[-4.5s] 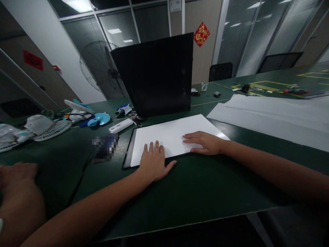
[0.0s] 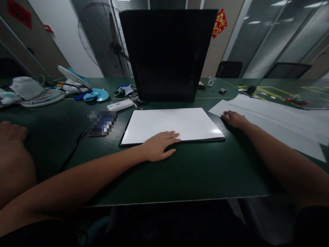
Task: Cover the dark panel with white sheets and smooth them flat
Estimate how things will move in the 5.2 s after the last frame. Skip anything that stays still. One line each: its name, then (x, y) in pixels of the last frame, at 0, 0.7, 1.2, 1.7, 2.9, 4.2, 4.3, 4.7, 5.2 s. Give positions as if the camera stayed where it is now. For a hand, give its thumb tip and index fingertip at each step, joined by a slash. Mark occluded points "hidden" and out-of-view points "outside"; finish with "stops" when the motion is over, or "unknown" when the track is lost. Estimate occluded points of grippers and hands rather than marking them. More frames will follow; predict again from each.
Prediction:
translucent white sheet: (268, 130) (268, 130) (269, 130) (270, 130) (208, 122) (184, 125) (182, 125) (181, 125) (173, 124)
left hand: (174, 151)/(181, 141) (175, 152)/(181, 141) (175, 152)/(181, 141) (175, 151)/(181, 141) (173, 149)/(180, 144) (171, 146)/(174, 138) (170, 146)/(173, 137) (172, 147)/(176, 136) (170, 145)/(170, 137)
right hand: (221, 116)/(223, 114) (221, 116)/(223, 115) (221, 116)/(223, 113) (223, 114)/(226, 112) (222, 115)/(230, 116) (212, 116)/(213, 115) (211, 117)/(210, 115) stops

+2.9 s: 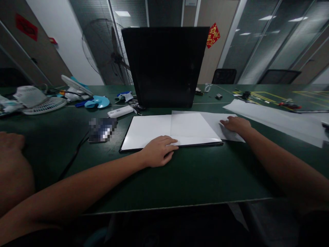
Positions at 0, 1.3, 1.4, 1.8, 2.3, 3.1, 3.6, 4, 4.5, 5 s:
translucent white sheet: (206, 127) (182, 129) (181, 130) (180, 130) (172, 129) (170, 129) stops
translucent white sheet: (275, 121) (275, 121) (275, 121) (275, 121) (275, 121) (275, 121) (275, 121) (273, 121) (264, 124) (266, 123)
left hand: (172, 154)/(179, 149) (170, 151)/(173, 143) (170, 150)/(172, 142) (171, 152)/(175, 141) (170, 150)/(170, 142) (170, 150)/(169, 141) (171, 150)/(169, 141) (171, 152)/(176, 141) unknown
right hand: (219, 119)/(227, 120) (210, 121)/(211, 119) (208, 122)/(208, 119) (208, 121)/(207, 117) (209, 119)/(208, 117) (203, 126)/(202, 119) (223, 117)/(228, 110) (245, 119)/(255, 121) (229, 119)/(239, 118) (230, 117)/(239, 115)

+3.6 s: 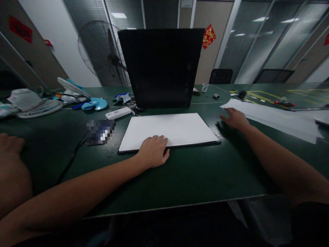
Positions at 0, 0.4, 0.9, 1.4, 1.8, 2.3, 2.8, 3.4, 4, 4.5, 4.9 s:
translucent white sheet: (270, 120) (269, 119) (260, 123) (262, 121) (259, 121) (254, 124) (249, 123) (203, 120) (182, 130) (181, 129) (176, 130)
left hand: (170, 150)/(167, 142) (171, 152)/(175, 141) unknown
right hand: (221, 116)/(225, 109) (242, 118)/(252, 120) (227, 118)/(237, 117) (228, 116)/(237, 114) (231, 118)/(241, 117) (229, 120)/(235, 121) (225, 121)/(227, 120) (206, 126)/(195, 123) (193, 142)/(185, 137) (213, 118)/(216, 118) (211, 118)/(212, 118)

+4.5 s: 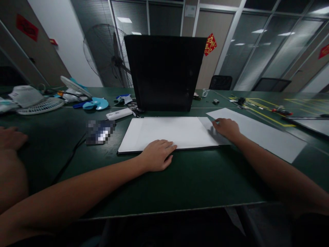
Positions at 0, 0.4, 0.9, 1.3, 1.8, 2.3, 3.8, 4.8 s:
translucent white sheet: (181, 132) (176, 133) (168, 133) stops
translucent white sheet: (257, 131) (257, 131) (257, 131) (257, 131) (253, 130) (252, 130) (198, 130) (196, 130)
right hand: (212, 122)/(216, 122) (210, 123)/(211, 123) (207, 126)/(205, 123) (212, 122)/(210, 119) (222, 124)/(228, 123) (227, 126)/(227, 124) (196, 137)/(187, 132) (217, 125)/(225, 126)

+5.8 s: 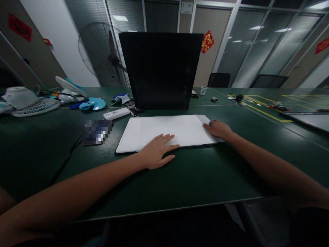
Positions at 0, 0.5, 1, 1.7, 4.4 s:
dark flat panel: (185, 147) (185, 147) (185, 147) (172, 148) (204, 183)
translucent white sheet: (177, 131) (175, 132) (172, 132) (167, 132) (218, 162)
left hand: (174, 157)/(180, 146) (156, 130)/(147, 124) (154, 130)/(144, 126) (149, 131)/(139, 127) (185, 175)/(178, 175)
right hand: (204, 124)/(210, 128) (203, 122)/(211, 123) (198, 124)/(204, 122) (200, 124)/(201, 120) (235, 108)/(231, 105)

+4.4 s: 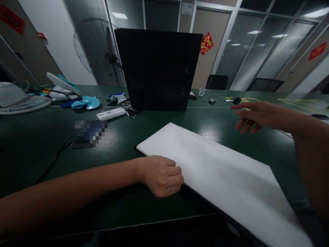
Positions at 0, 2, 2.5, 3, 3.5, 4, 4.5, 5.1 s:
dark flat panel: (200, 196) (191, 152) (161, 138) (174, 154) stops
translucent white sheet: hidden hidden hidden (261, 136) (261, 136) (236, 132) (208, 126) (177, 136)
translucent white sheet: (216, 172) (258, 129) (255, 129) (166, 133) (162, 137) stops
left hand: (181, 184)/(173, 184) (168, 165)/(179, 155) (154, 159)/(165, 153) (162, 156)/(171, 153) (157, 156)/(164, 154) (159, 157)/(166, 153) (161, 157)/(165, 154) (162, 157)/(169, 152)
right hand: (234, 113)/(230, 109) (245, 133)/(247, 128) (233, 132)/(231, 130) (185, 151)/(175, 147) (221, 122)/(223, 118) unknown

